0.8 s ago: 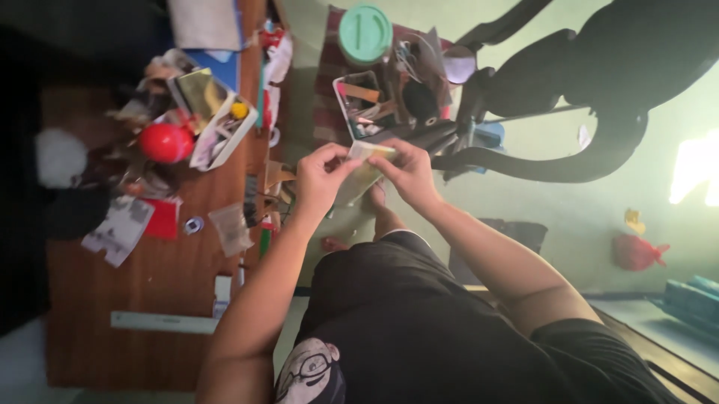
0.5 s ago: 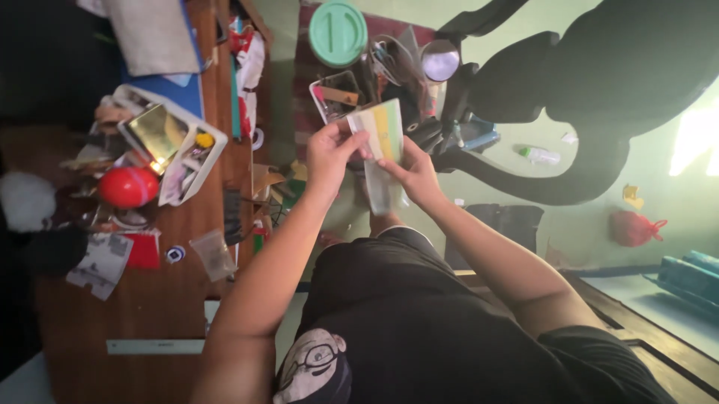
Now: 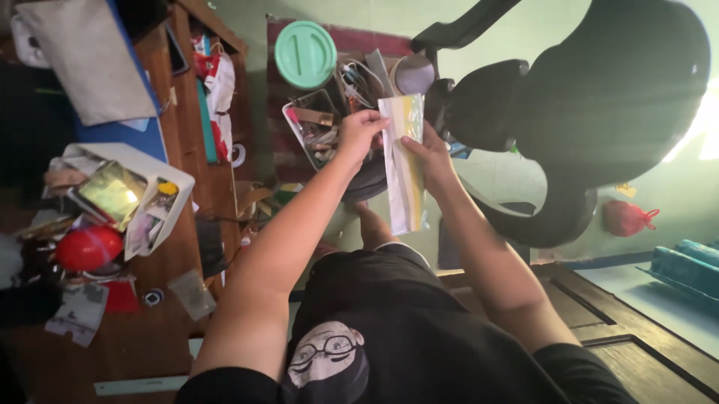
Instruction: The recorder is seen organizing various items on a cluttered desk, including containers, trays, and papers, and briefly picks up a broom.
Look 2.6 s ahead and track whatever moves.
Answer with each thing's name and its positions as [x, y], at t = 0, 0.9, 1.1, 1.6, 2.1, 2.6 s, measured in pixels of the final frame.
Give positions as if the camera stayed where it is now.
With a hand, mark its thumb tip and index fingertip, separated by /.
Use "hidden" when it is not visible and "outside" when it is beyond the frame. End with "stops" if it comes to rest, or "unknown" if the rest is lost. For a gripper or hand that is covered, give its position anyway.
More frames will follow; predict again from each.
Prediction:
clear plastic packet with pastel yellow and green strips: [403, 164] [410, 142] [414, 139] [408, 145] stops
left hand: [386, 120]/[387, 120] [394, 134]/[397, 125] [391, 136]/[398, 122] [392, 137]/[396, 125] [386, 141]/[392, 132] [391, 163]/[404, 140]
right hand: [403, 143]/[407, 120] [410, 116]/[408, 100] [415, 116]/[412, 100] [407, 117]/[401, 102] [397, 102]/[399, 96] [400, 103]/[404, 107]

